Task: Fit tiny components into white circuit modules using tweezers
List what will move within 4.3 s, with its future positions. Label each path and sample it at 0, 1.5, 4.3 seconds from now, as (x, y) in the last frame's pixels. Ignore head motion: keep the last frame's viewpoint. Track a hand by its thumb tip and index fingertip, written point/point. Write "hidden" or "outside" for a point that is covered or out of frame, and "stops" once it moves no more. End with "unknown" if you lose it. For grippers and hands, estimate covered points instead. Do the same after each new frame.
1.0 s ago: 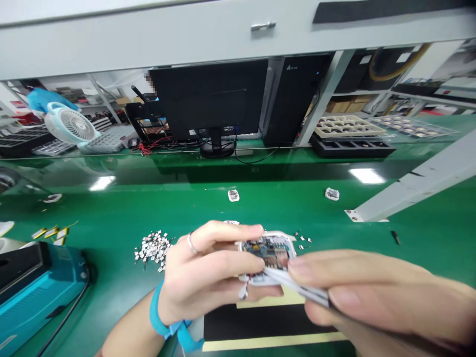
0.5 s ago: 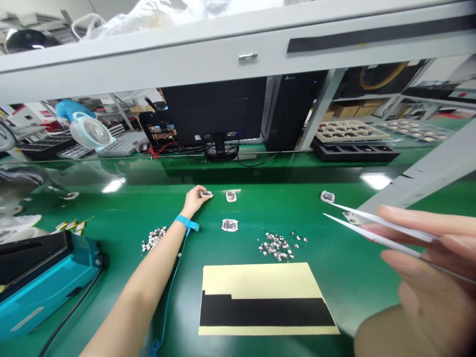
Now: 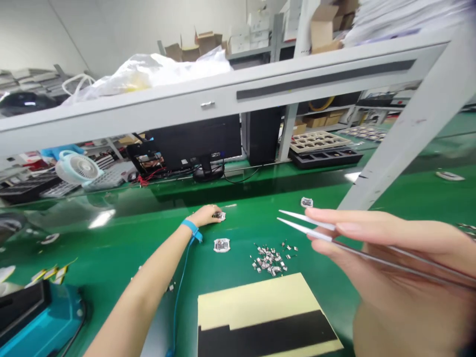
tweezers: (364, 246) (287, 250) hidden
white circuit module: (219, 215) (225, 226) (227, 248)
left hand: (223, 221)/(226, 215) (241, 258)/(225, 255) (246, 283)/(230, 248)
right hand: (328, 260)/(341, 238) (264, 255)/(263, 242) unknown

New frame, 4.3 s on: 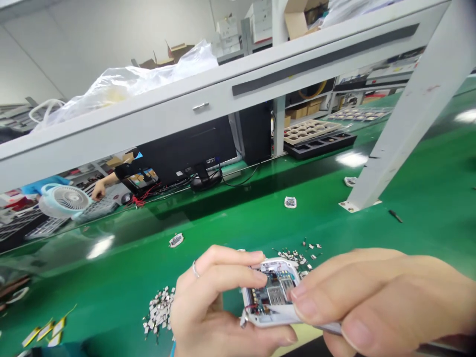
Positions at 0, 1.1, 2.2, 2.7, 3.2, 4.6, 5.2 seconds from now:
tweezers: hidden (465, 202) (331, 232) (317, 272) (338, 318) (328, 303) (329, 302)
white circuit module: (271, 292) (239, 250) (213, 241) stops
white circuit module: hidden hidden (239, 258) (273, 286) (283, 301) stops
left hand: (304, 333)/(267, 281) (240, 270)/(237, 260) (241, 271)/(240, 235) (279, 299)/(262, 259) (295, 326)/(277, 277) (287, 324)/(280, 326) (289, 323)/(284, 324)

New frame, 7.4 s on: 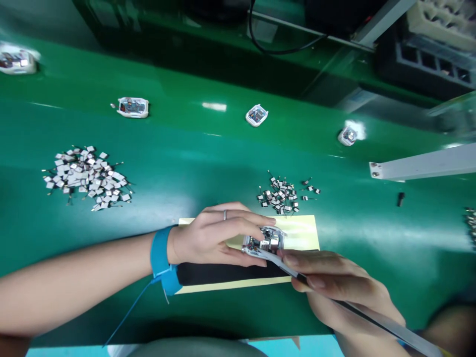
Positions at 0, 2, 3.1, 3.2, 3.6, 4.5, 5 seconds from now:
tweezers: (346, 306) (341, 305) (280, 307) (282, 302) (358, 243) (336, 312) (351, 271)
white circuit module: (264, 242) (267, 246) (195, 102) (189, 99) (124, 68) stops
white circuit module: (257, 116) (257, 116) (257, 116) (232, 97) (299, 155) (258, 240) (263, 244)
left hand: (266, 267)/(267, 242) (263, 264)/(256, 247) (207, 111)/(202, 89) (221, 117)/(213, 90) (248, 164)/(254, 118) (259, 250)/(264, 235) (258, 261)/(250, 247)
right hand: (315, 287)/(315, 288) (299, 272)/(318, 272) (268, 289)/(259, 295) (265, 281)/(261, 286) (306, 247)/(325, 245) (281, 271)/(295, 297) (286, 257)/(305, 259)

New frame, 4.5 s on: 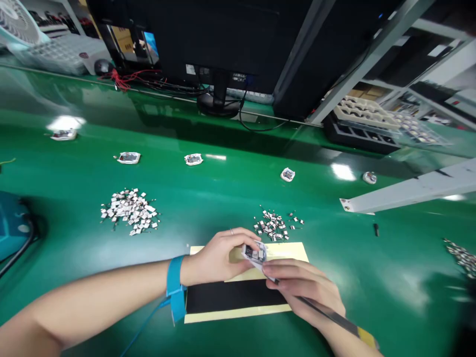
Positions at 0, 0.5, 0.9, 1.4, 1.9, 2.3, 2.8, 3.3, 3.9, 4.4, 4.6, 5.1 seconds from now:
tweezers: (312, 303) (315, 268) (313, 279) (315, 278) (312, 279) (318, 285) (313, 297) (315, 295) (314, 296) (318, 302) (319, 306) (331, 303)
white circuit module: (254, 253) (257, 253) (258, 254) (258, 253) (257, 255) (256, 258) (257, 261) (255, 262) (255, 263) (254, 263) (254, 261) (247, 232)
left hand: (257, 266)/(260, 253) (256, 273)/(249, 261) (256, 271)/(247, 266) (256, 271)/(246, 261) (255, 271)/(250, 272) (254, 278)/(249, 268) (255, 282)/(247, 269) (256, 285)/(250, 266) (253, 289)/(255, 253) (253, 286)/(254, 259) (253, 282)/(253, 256) (250, 245)/(247, 237)
right hand: (275, 283)/(280, 288) (276, 267)/(285, 261) (274, 273)/(282, 269) (276, 273)/(288, 267) (274, 273)/(283, 272) (276, 280)/(287, 275) (277, 288)/(279, 287) (276, 288)/(282, 289) (278, 288)/(282, 291) (279, 289)/(280, 292) (278, 289)/(280, 293) (282, 280)/(292, 280)

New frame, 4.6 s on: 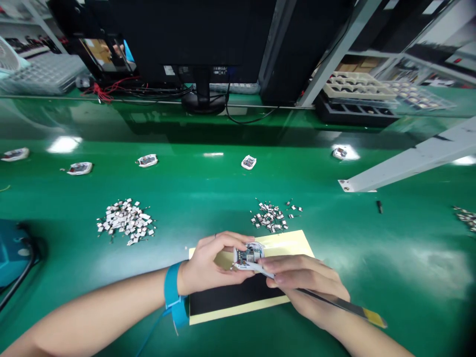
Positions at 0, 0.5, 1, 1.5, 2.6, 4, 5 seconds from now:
tweezers: (316, 295) (328, 290) (285, 313) (288, 306) (304, 259) (297, 263) (305, 283)
white circuit module: (249, 256) (241, 227) (206, 159) (197, 160) stops
white circuit module: (248, 162) (248, 162) (248, 162) (241, 158) (242, 250) (244, 248) (245, 255)
left hand: (251, 277)/(247, 251) (245, 240)/(240, 233) (215, 164)/(212, 150) (238, 167)/(236, 149) (247, 263)/(250, 240) (244, 264)/(240, 269) (246, 280)/(242, 264)
right hand: (276, 282)/(274, 286) (279, 272)/(286, 271) (281, 309)/(258, 292) (275, 285)/(263, 282) (268, 258)/(271, 255) (263, 268)/(266, 261) (271, 281)/(273, 282)

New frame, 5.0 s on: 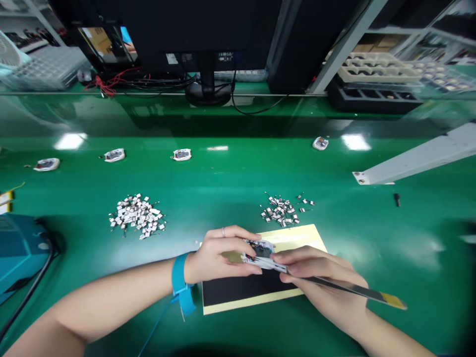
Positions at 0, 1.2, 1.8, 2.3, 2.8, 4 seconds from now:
tweezers: (324, 281) (328, 293) (324, 289) (321, 291) (316, 267) (326, 293)
white circuit module: (260, 252) (261, 255) (259, 251) (257, 249) (253, 249) (235, 151)
left hand: (260, 276)/(256, 259) (258, 278)/(257, 250) (257, 277)/(253, 249) (260, 271)/(257, 253) (260, 268)/(254, 254) (285, 159)/(289, 144)
right hand: (285, 277)/(290, 278) (292, 281)/(288, 285) (289, 279)/(287, 283) (286, 276)/(285, 279) (282, 264)/(288, 262) (319, 287)/(297, 271)

